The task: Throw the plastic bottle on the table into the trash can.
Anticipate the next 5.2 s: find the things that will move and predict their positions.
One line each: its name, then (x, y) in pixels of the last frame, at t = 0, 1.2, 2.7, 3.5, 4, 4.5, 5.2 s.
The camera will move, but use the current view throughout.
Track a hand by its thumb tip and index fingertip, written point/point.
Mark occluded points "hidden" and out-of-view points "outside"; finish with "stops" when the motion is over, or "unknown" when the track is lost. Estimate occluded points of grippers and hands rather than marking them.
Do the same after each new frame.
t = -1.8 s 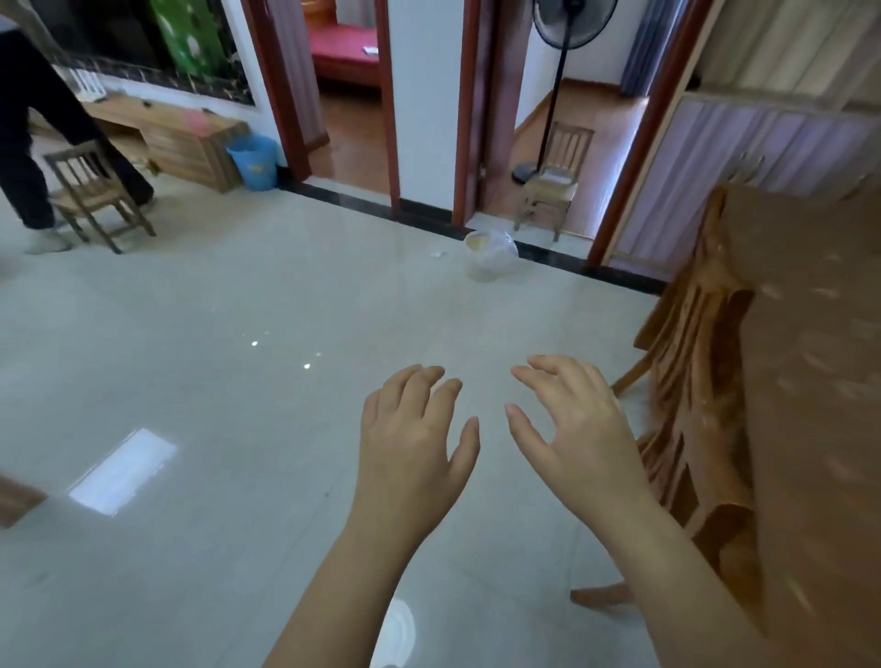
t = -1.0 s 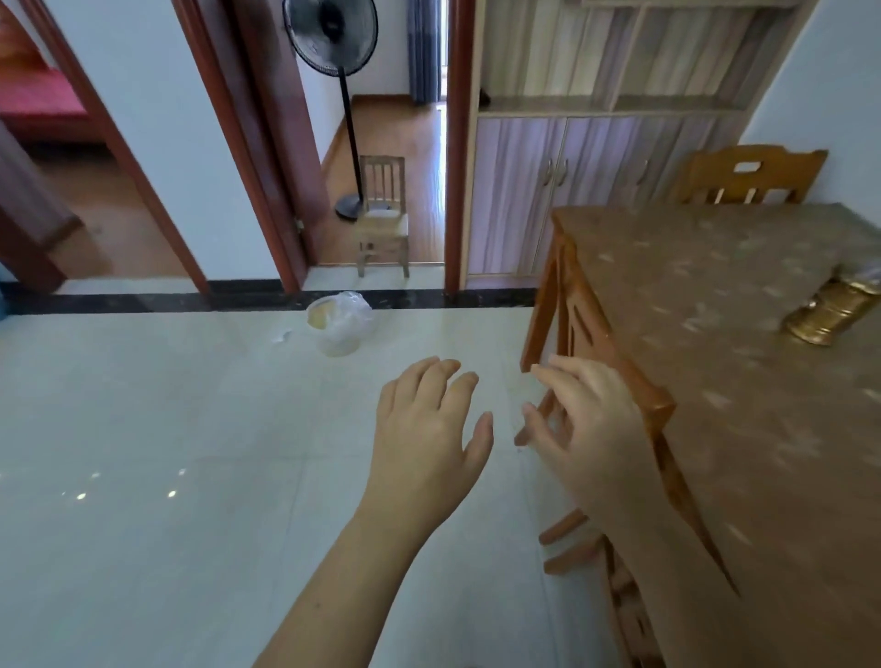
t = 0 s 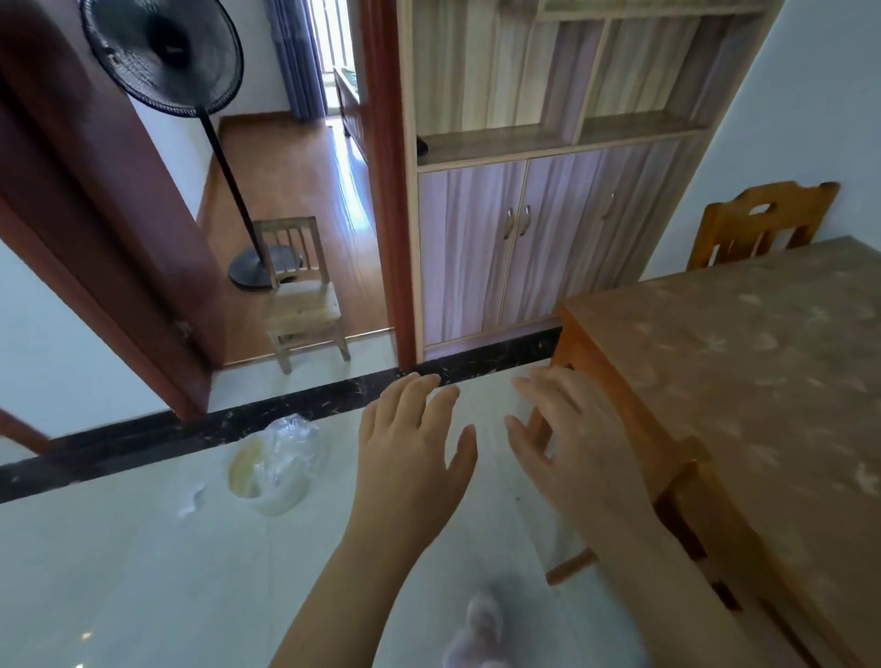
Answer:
left hand: (468, 425)/(450, 397) (513, 129)/(514, 129) (795, 130)/(807, 138) outside outside outside outside
right hand: (508, 411)/(521, 378) (530, 132)/(540, 132) (808, 135)/(832, 135) outside outside outside outside

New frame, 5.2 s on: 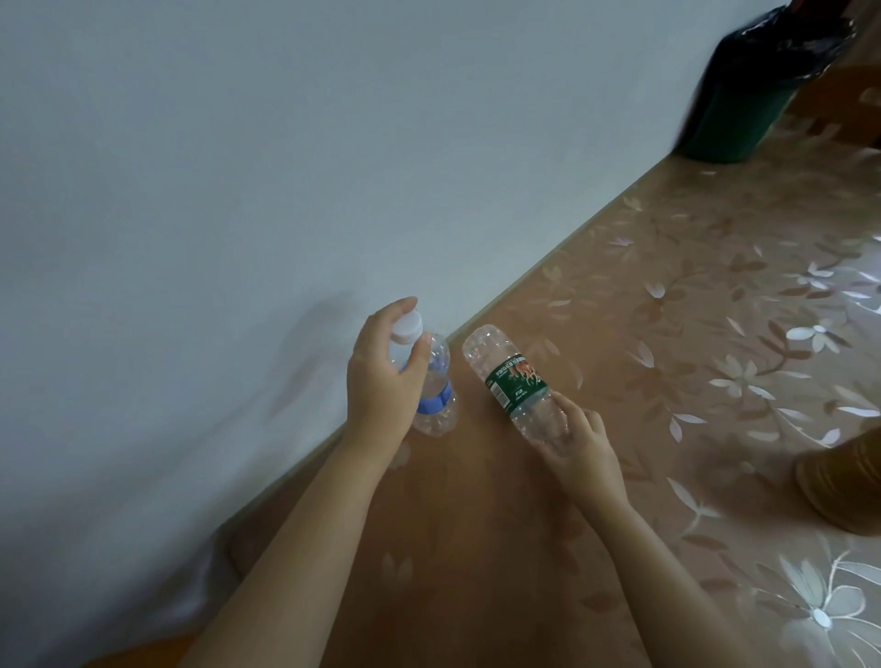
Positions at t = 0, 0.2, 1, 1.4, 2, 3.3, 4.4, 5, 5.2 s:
clear plastic bottle with blue label: (427, 380) (441, 424) outside outside hidden hidden hidden hidden hidden
clear plastic bottle with green label: (518, 386) (526, 417) (597, 619) outside hidden hidden hidden hidden hidden
left hand: (423, 334)/(413, 301) (421, 369)/(409, 337) outside outside unknown
right hand: (532, 439)/(553, 391) (541, 475)/(565, 424) outside outside unknown

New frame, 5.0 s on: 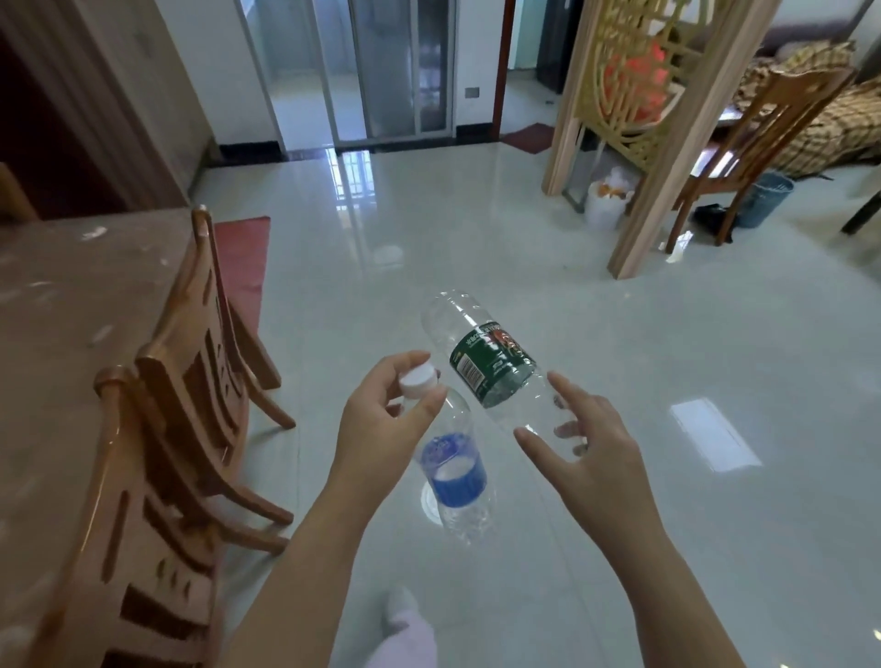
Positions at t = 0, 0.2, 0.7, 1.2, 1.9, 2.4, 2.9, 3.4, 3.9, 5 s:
clear plastic bottle with blue label: (452, 463) (399, 351) (316, 208) (327, 116) (191, 82) (132, 74) (85, 50) outside outside outside
clear plastic bottle with green label: (497, 368) (434, 291) (334, 167) (330, 85) (187, 58) (114, 53) (61, 40) outside outside outside
left hand: (445, 386)/(437, 356) (389, 297)/(380, 273) (299, 174)/(289, 156) (315, 95)/(307, 77) (172, 69)/(159, 52) (108, 60)/(93, 47) (60, 35)/(43, 29) outside outside outside
right hand: (518, 434)/(546, 368) (449, 332)/(468, 284) (349, 189)/(357, 156) (347, 100)/(349, 77) (208, 71)/(201, 50) (142, 67)/(126, 48) (91, 53)/(72, 37) outside outside outside

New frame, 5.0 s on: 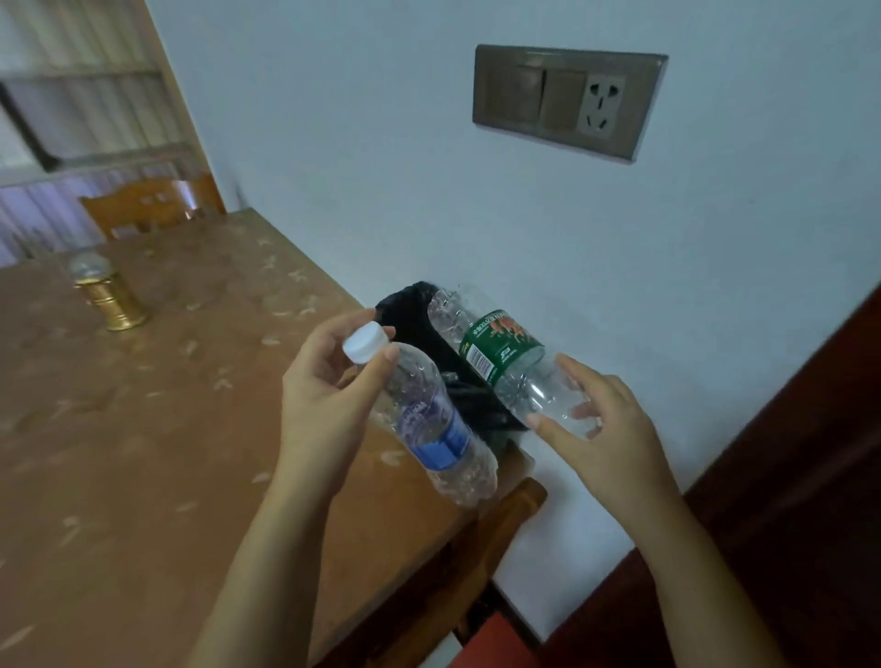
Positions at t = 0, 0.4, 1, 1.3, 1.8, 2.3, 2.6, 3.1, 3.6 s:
clear plastic bottle with blue label: (428, 424) (393, 390) (371, 382) (326, 369) (372, 305) (419, 318) (433, 335) (443, 350) (458, 358)
clear plastic bottle with green label: (505, 354) (468, 324) (447, 356) (440, 362) hidden hidden hidden hidden hidden
left hand: (393, 347)/(381, 316) (363, 330)/(352, 304) (333, 334)/(319, 311) (265, 322)/(246, 296) (292, 271)/(265, 257) (408, 310)/(388, 293) (449, 343)/(443, 319) (484, 374)/(473, 342) (460, 368)/(451, 348)
right hand: (530, 417)/(553, 353) (492, 359)/(502, 309) (459, 367)/(465, 330) (463, 364)/(470, 331) (508, 390)/(515, 361) (506, 390)/(513, 364) (509, 386)/(513, 364) (511, 387)/(515, 359) (513, 378)/(518, 353)

